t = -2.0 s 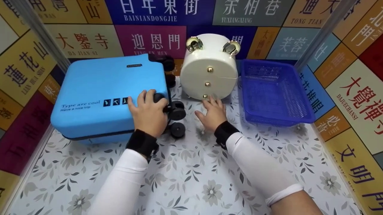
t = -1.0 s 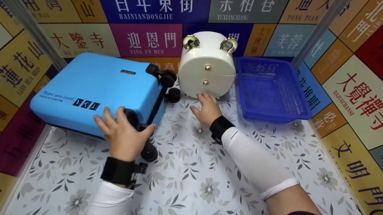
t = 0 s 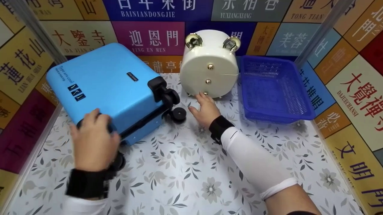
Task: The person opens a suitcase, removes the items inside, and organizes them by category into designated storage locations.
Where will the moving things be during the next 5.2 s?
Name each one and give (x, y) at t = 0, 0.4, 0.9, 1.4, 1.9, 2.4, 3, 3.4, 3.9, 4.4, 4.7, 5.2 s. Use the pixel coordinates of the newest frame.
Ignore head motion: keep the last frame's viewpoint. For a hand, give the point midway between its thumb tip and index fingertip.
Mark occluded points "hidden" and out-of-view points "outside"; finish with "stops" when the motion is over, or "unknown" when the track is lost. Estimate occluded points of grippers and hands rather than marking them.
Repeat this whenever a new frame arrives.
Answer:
blue hard-shell suitcase: (108, 96) (107, 96) (108, 94) (124, 92) (132, 92) (135, 92) (130, 90) (128, 87) (132, 87) (131, 88) (125, 87) (108, 93)
left hand: (124, 124) (165, 90) (175, 89) (180, 104) (182, 113) (183, 113) (177, 103) (162, 93) (169, 101) (165, 104) (147, 91) (67, 92)
right hand: (196, 99) (196, 99) (200, 100) (200, 103) (193, 105) (190, 106) (185, 111) (186, 115) (186, 113) (186, 115) (182, 120) (181, 120)

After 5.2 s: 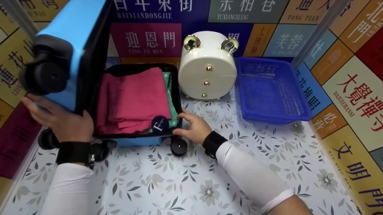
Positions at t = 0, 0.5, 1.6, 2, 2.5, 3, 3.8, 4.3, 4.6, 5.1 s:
blue hard-shell suitcase: (105, 96) (94, 98) (99, 98) (105, 100) (105, 105) stops
white round drawer organizer with gold ears: (208, 66) (208, 66) (208, 66) (208, 66) (208, 66) (208, 66) (217, 66) stops
left hand: (62, 95) (39, 122) (86, 122) (97, 122) (131, 118) (138, 115) (143, 112) stops
right hand: (179, 122) (178, 122) (183, 122) (188, 121) (190, 120) (200, 111) (221, 90) (222, 73) (222, 72) (223, 66)

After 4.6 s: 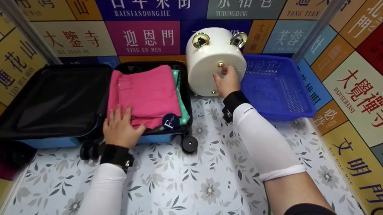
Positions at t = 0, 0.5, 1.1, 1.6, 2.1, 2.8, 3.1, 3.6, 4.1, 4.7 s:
round navy compact with letter F: (171, 122) (171, 122) (171, 122) (171, 122) (171, 122) (171, 122) (168, 123) (168, 123) (211, 51) (227, 63)
right hand: (222, 69) (223, 64) (222, 65) (224, 66) (227, 77) (178, 97) (168, 114) (171, 120) (214, 45) (234, 55)

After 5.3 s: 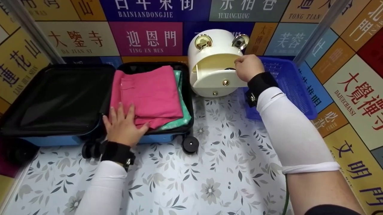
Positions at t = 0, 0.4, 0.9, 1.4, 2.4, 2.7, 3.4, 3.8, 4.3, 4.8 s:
left hand: (146, 110) (178, 113) (183, 112) (179, 104) (164, 112) (150, 114) (140, 115) (140, 112) (142, 106) (142, 104)
right hand: (239, 59) (235, 52) (234, 54) (230, 56) (225, 79) (226, 73) (225, 71) (224, 79) stops

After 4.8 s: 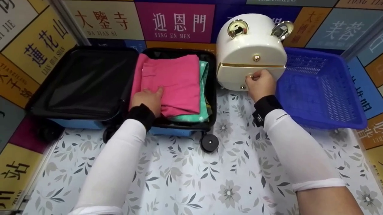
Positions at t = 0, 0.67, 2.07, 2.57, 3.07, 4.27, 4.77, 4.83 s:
right hand: (254, 74) (255, 80) (259, 87) (260, 92) (218, 100) (181, 115) stops

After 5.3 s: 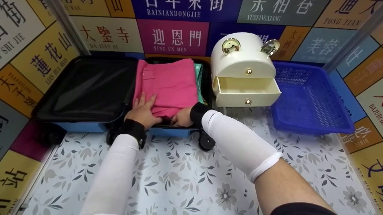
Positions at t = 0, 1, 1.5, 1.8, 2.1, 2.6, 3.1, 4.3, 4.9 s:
small white tube: hidden (176, 113) (204, 90) (231, 82) (245, 85) (245, 91) hidden hidden hidden
right hand: (177, 124) (185, 110) (213, 88) (239, 82) (252, 85) (254, 88) (254, 83) (246, 90) (243, 86)

